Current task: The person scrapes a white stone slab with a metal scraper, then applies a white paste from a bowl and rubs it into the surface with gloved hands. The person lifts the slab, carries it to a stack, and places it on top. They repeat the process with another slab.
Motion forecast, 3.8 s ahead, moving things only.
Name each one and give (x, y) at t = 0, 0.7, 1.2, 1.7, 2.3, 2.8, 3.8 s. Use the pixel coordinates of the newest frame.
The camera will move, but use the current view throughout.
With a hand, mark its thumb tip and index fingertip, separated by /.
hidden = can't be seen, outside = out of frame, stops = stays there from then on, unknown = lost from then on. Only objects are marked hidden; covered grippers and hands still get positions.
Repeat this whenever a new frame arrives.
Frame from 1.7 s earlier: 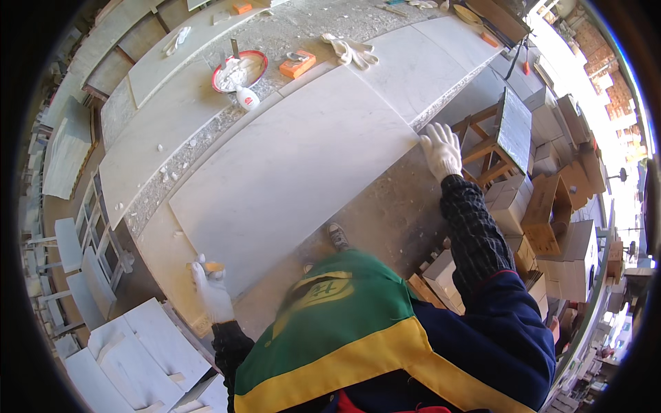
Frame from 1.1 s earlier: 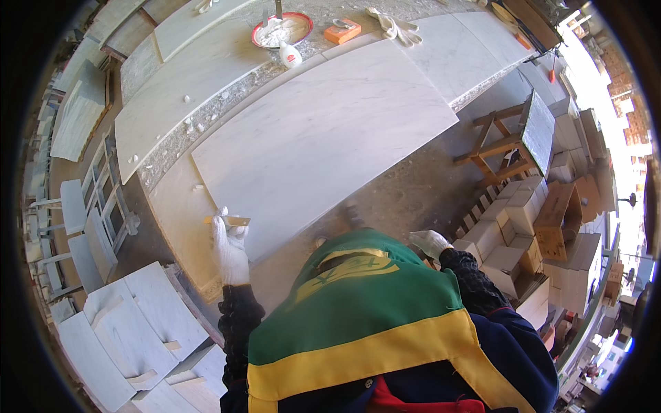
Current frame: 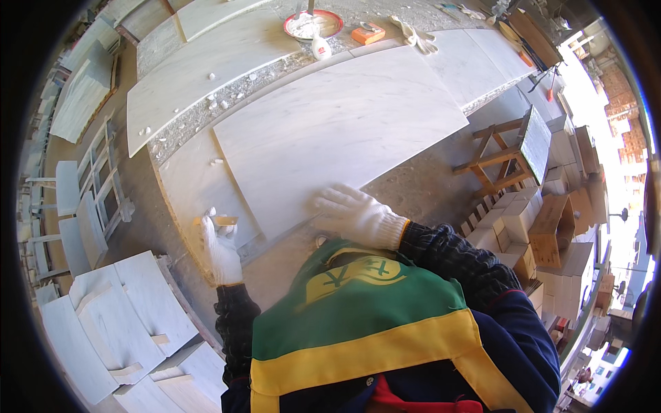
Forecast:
flat metal scraper blade: (218, 220) (221, 221) (221, 221) (222, 222) (334, 181) (377, 86) (329, 95)
left hand: (202, 220)/(210, 210) (206, 222)/(214, 210) (205, 223)/(214, 212) (203, 225)/(211, 213) (336, 190)/(333, 180) (250, 176)/(239, 162) (258, 175)/(250, 158)
right hand: (335, 237)/(317, 221) (332, 241)/(327, 224) (332, 238)/(321, 224) (335, 232)/(324, 223) (349, 195)/(343, 181) (382, 97)/(382, 94) (329, 107)/(326, 107)

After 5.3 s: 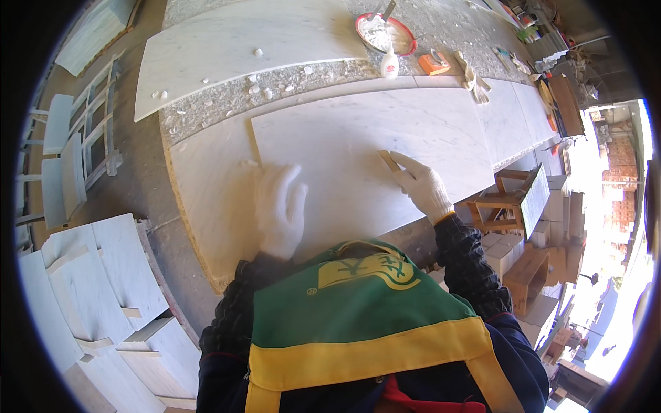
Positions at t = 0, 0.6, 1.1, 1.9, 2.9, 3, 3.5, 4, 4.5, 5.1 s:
flat metal scraper blade: (390, 162) (357, 141) (368, 173) (358, 158) (356, 164) (356, 157) (357, 164) (438, 139) (432, 131) (432, 126)
small white glue bottle with red label: (389, 64) (389, 64) (389, 64) (389, 64) (389, 64) (389, 64) (389, 64) (389, 64) (385, 65) (307, 164)
left hand: (299, 187)/(294, 170) (301, 188)/(298, 170) (305, 189)/(299, 171) (304, 189)/(299, 171) (303, 189)/(299, 172) (303, 189)/(299, 171) (302, 189)/(297, 171) (357, 97)/(345, 75) (391, 70)/(372, 70) (293, 174)/(290, 150)
right hand: (397, 173)/(395, 155) (363, 154)/(362, 144) (376, 190)/(371, 174) (366, 173)/(363, 156) (368, 180)/(364, 163) (367, 175)/(363, 158) (368, 181)/(364, 164) (431, 149)/(434, 138) (430, 148)/(434, 137) (431, 142)/(436, 130)

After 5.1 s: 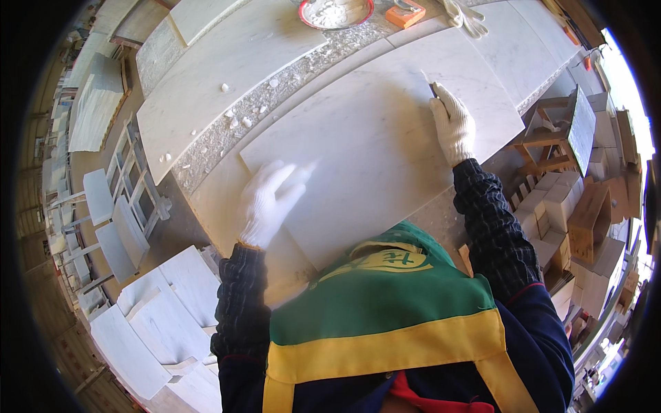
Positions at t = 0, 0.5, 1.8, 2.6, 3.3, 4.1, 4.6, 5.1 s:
small white glue bottle with red label: (299, 178) (304, 171) (304, 167) (304, 166) (303, 166) (313, 93) (341, 47) (342, 47)
left hand: (296, 187)/(285, 166) (305, 178)/(300, 161) (306, 175)/(299, 159) (306, 174)/(296, 158) (304, 173)/(295, 157) (312, 106)/(308, 90) (340, 57)/(331, 57) (339, 58)/(325, 51)

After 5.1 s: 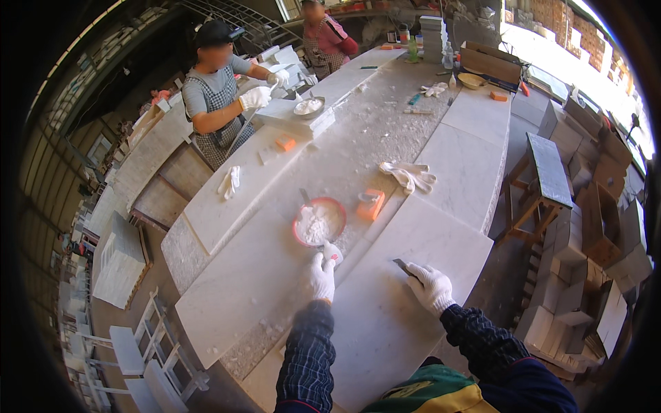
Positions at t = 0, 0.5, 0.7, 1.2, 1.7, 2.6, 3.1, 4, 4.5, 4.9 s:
flat metal scraper blade: (403, 266) (404, 263) (403, 262) (403, 261) (402, 261) (403, 261) (402, 261) (354, 317) (369, 321) (362, 326)
left hand: (334, 260)/(322, 255) (322, 307)/(304, 292) (358, 348)/(328, 322) (354, 335)/(336, 315) (362, 359)/(347, 335) (390, 326)/(372, 303) (300, 341)/(278, 334) (298, 351)/(295, 339) (306, 340)/(297, 334) (305, 342)/(297, 335)
right hand: (411, 281)/(407, 264) (412, 277)/(409, 262) (411, 274)/(410, 261) (410, 274)/(410, 261) (409, 274)/(409, 261) (410, 274)/(410, 261) (410, 273)/(410, 260) (372, 321)/(364, 307) (380, 326)/(372, 312) (377, 338)/(368, 324)

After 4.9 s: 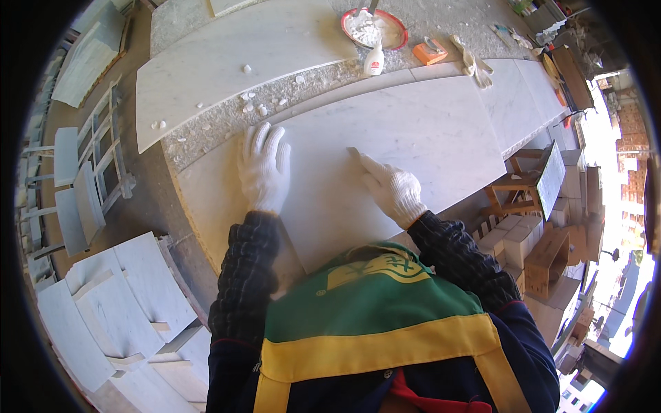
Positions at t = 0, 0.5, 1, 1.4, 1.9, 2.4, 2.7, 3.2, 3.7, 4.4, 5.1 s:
flat metal scraper blade: (357, 157) (343, 150) (348, 150) (349, 150) (436, 152) (474, 177) (446, 153) (402, 45) (409, 39) (430, 45) (430, 45)
left hand: (285, 144)/(279, 131) (285, 144)/(278, 132) (284, 143)/(278, 132) (285, 143)/(278, 131) (350, 173)/(349, 152) (390, 139)/(379, 110) (196, 169)/(180, 149) (301, 198)/(291, 177) (292, 196)/(272, 175) (196, 270)/(180, 264) (193, 254)/(177, 247)
right hand: (367, 179)/(363, 158) (355, 168)/(345, 149) (361, 167)/(346, 145) (360, 165)/(342, 147) (435, 169)/(443, 150) (471, 190)/(478, 178) (447, 167)/(452, 152) (408, 47)/(402, 47) (412, 51)/(410, 45) (283, 159)/(285, 122) (460, 185)/(473, 166)

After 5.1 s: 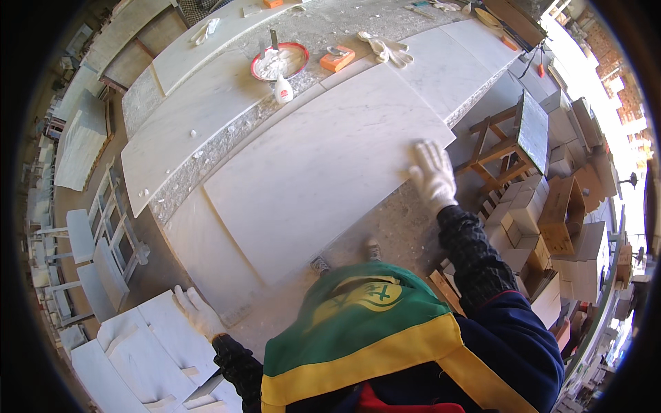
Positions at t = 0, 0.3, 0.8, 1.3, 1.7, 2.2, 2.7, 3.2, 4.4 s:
flat metal scraper blade: (336, 52) (336, 52) (336, 52) (336, 52) (336, 52) (296, 54) hidden hidden (304, 67)
left hand: (188, 290)/(177, 288) (209, 300)/(195, 297) (220, 257)/(217, 254) (265, 146)/(259, 134) (282, 115)/(264, 103) (289, 103)/(272, 102) (290, 102)/(276, 104) (292, 100)/(280, 103) (290, 101)/(274, 106)
right hand: (413, 169)/(420, 145) (464, 163)/(468, 158) (399, 170)/(395, 161) (354, 122)/(344, 122) (359, 121)/(344, 124) (308, 66)/(305, 60) (292, 77)/(285, 68) (301, 73)/(295, 67) (319, 70)/(314, 70)

